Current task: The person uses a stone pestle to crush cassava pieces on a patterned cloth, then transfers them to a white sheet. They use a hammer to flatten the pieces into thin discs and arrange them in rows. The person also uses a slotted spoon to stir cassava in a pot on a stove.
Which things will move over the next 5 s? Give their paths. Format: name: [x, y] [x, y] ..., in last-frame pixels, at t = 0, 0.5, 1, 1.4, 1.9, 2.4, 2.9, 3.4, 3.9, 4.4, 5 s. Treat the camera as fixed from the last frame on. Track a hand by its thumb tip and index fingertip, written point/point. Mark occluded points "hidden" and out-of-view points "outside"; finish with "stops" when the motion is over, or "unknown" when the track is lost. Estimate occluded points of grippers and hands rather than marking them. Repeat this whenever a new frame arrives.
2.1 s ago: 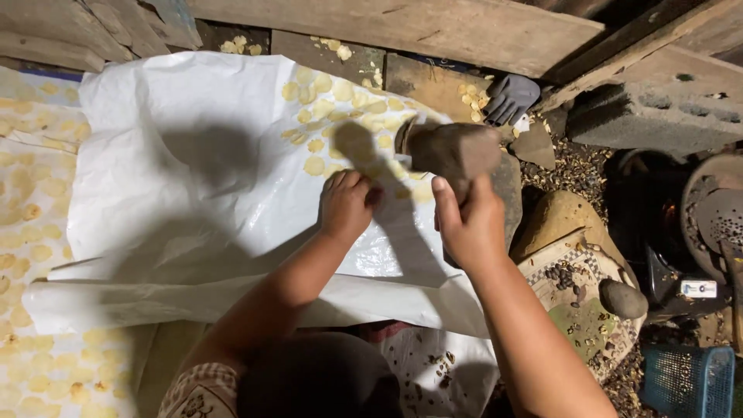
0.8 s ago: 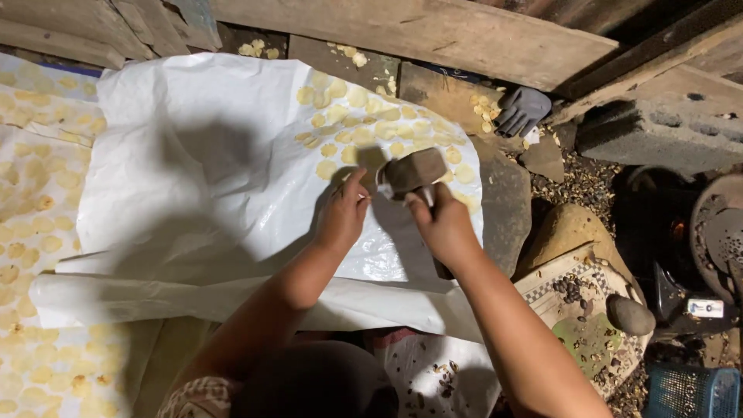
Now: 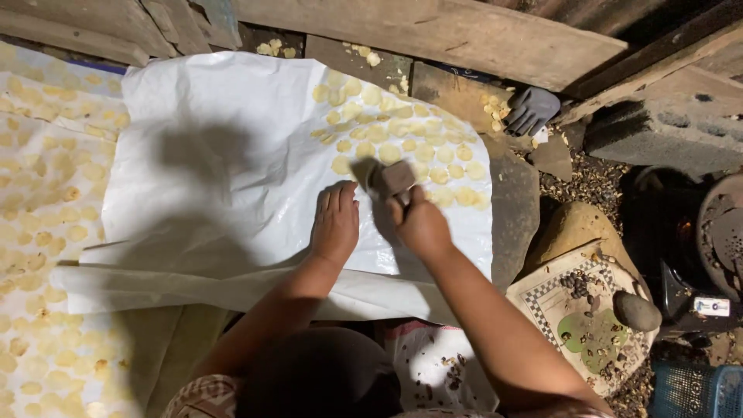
metal hammer: [395, 188] [396, 186] [416, 249] stops
slotted spoon: [733, 242] [733, 242] [733, 242] outside outside outside outside outside outside outside outside
left hand: [357, 198]/[356, 180] [358, 199]/[357, 183] [352, 203]/[356, 189] [328, 226]/[329, 193] [426, 398]/[444, 338] [453, 376]/[449, 323] [456, 377]/[450, 325] [460, 377]/[454, 326] [467, 377]/[468, 332] [592, 310]/[586, 303] [600, 322]/[603, 315]
right hand: [393, 200]/[416, 196] [391, 202]/[410, 200] [442, 272]/[449, 254] outside outside outside outside outside outside [625, 323]/[622, 303] [648, 327]/[659, 303]

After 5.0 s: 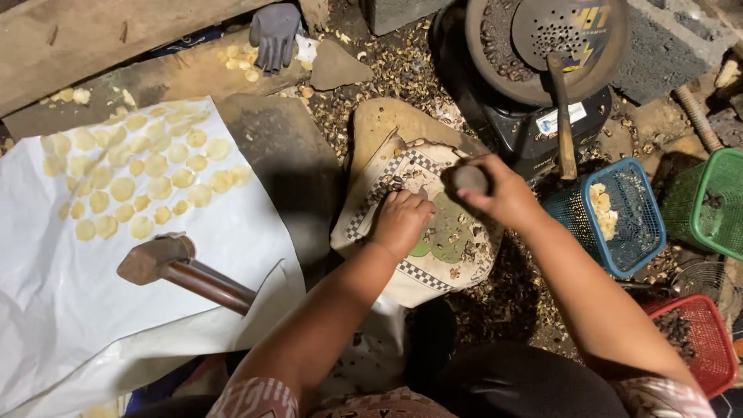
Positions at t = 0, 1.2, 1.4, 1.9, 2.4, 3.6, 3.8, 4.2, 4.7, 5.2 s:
round stone pestle: [469, 181] [438, 202] [442, 203] [420, 202] [430, 195] [432, 199] [408, 205] [422, 196] [413, 203] [421, 198]
left hand: [432, 216]/[429, 209] [410, 212]/[410, 199] [412, 208]/[411, 200] [405, 210]/[404, 198] [406, 208]/[404, 200] [409, 214]/[406, 203] [396, 214]/[396, 192] [394, 209]/[394, 200] stops
right hand: [466, 197]/[470, 165] [438, 219]/[443, 192] [441, 216]/[451, 194] [424, 217]/[427, 190] [429, 212]/[437, 189] [433, 218]/[441, 191] [413, 222]/[416, 195] [423, 213]/[430, 192] [417, 222]/[420, 195] [420, 214]/[432, 190]

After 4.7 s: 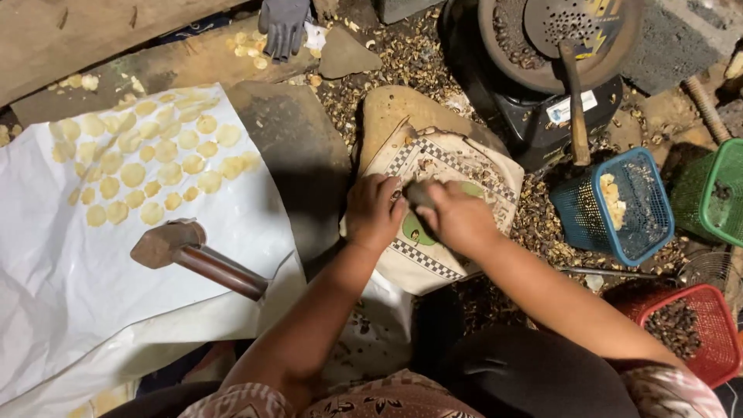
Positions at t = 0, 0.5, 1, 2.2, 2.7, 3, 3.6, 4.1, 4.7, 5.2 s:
round stone pestle: [420, 194] [429, 189] [422, 190] [435, 184] [441, 195] [418, 196] [433, 200] [472, 208] stops
left hand: [404, 202]/[400, 185] [401, 199]/[400, 190] [406, 205]/[403, 187] [399, 201]/[403, 190] [418, 200]/[415, 191] [408, 204]/[405, 185] [414, 213]/[411, 194] [432, 304]/[429, 302] [420, 311]/[421, 307] [416, 317]/[418, 316]
right hand: [425, 212]/[428, 185] [428, 205]/[440, 181] [426, 209]/[428, 182] [436, 199]/[446, 178] [445, 212]/[452, 190] [425, 209]/[426, 182] [441, 217]/[441, 189] [487, 252]/[491, 223] [516, 252]/[510, 245] [610, 158]/[582, 166]

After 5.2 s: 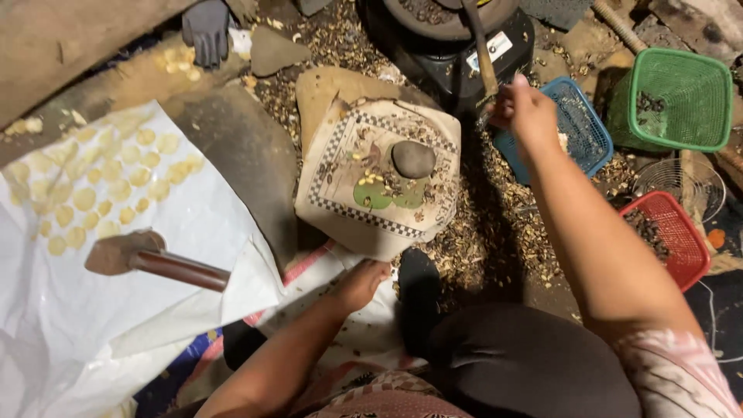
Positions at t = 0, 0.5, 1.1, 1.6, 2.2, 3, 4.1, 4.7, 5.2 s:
metal hammer: [151, 260] [151, 260] [151, 260] [151, 260] [151, 260] [151, 260] [151, 260] [151, 260] [136, 256]
slotted spoon: [477, 35] outside outside [460, 7] stops
handful of pale cassava pieces: [370, 179] [370, 179] [370, 179] [370, 179] [354, 189] [329, 204] [359, 183] outside hidden
left hand: [385, 276]/[387, 275] [386, 323]/[403, 321] [400, 285]/[395, 299] [362, 223]/[369, 223] [366, 188]/[366, 180] [329, 182]/[335, 184] [355, 166]/[367, 161] outside/[14, 188] [76, 270]/[72, 261]
right hand: [518, 79]/[500, 95] [535, 61]/[543, 28] [499, 60]/[504, 36] [479, 61]/[496, 51] [379, 181]/[381, 180] [395, 200]/[395, 199] [360, 162]/[355, 161] [342, 175]/[342, 166] [130, 283]/[150, 260]

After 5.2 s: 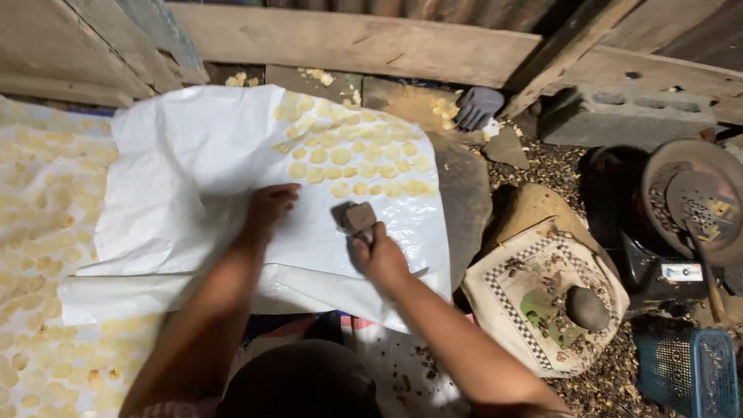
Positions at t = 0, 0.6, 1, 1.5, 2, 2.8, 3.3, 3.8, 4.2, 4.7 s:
metal hammer: [361, 225] [431, 178] [382, 190] [392, 169] [358, 188] [345, 183] [336, 209] [332, 204] [329, 197] [321, 164]
left hand: [294, 195]/[296, 186] [363, 208]/[360, 200] [330, 203]/[329, 197] [343, 203]/[336, 198] [314, 205]/[310, 193] [309, 208]/[305, 206] [293, 208]/[290, 208] [280, 213]/[275, 201] [279, 210]/[277, 204] [287, 194]/[284, 194]
right hand: [355, 244]/[370, 236] [411, 196]/[408, 206] [371, 203]/[391, 202] [371, 189]/[377, 212] [349, 201]/[370, 198] [339, 194]/[356, 198] [330, 225]/[352, 220] [325, 221]/[346, 213] [323, 213]/[342, 207] [305, 193]/[317, 199]

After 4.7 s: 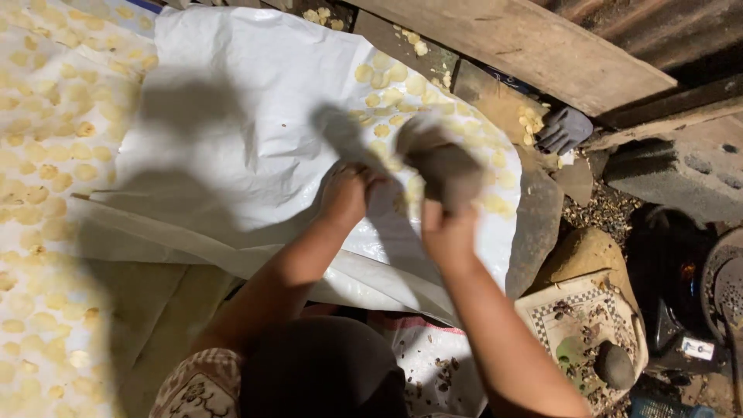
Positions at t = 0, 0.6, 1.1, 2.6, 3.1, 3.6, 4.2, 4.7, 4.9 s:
metal hammer: [441, 168] [393, 176] [442, 188] [377, 167] [448, 154] [382, 171] [443, 185] [380, 200] [379, 215]
left hand: [373, 181]/[368, 180] [356, 200]/[349, 196] [370, 203]/[364, 199] [337, 195]/[342, 187] [362, 191]/[356, 165] [334, 216]/[339, 209] [366, 213]/[354, 183] [330, 208]/[325, 179] [330, 208]/[326, 179]
right hand: [421, 199]/[423, 205] [388, 191]/[410, 188] [423, 214]/[433, 224] [372, 185]/[393, 182] [419, 187]/[422, 183] [376, 193]/[397, 189] [423, 221]/[423, 244] [377, 227]/[399, 221] [377, 236]/[397, 230]

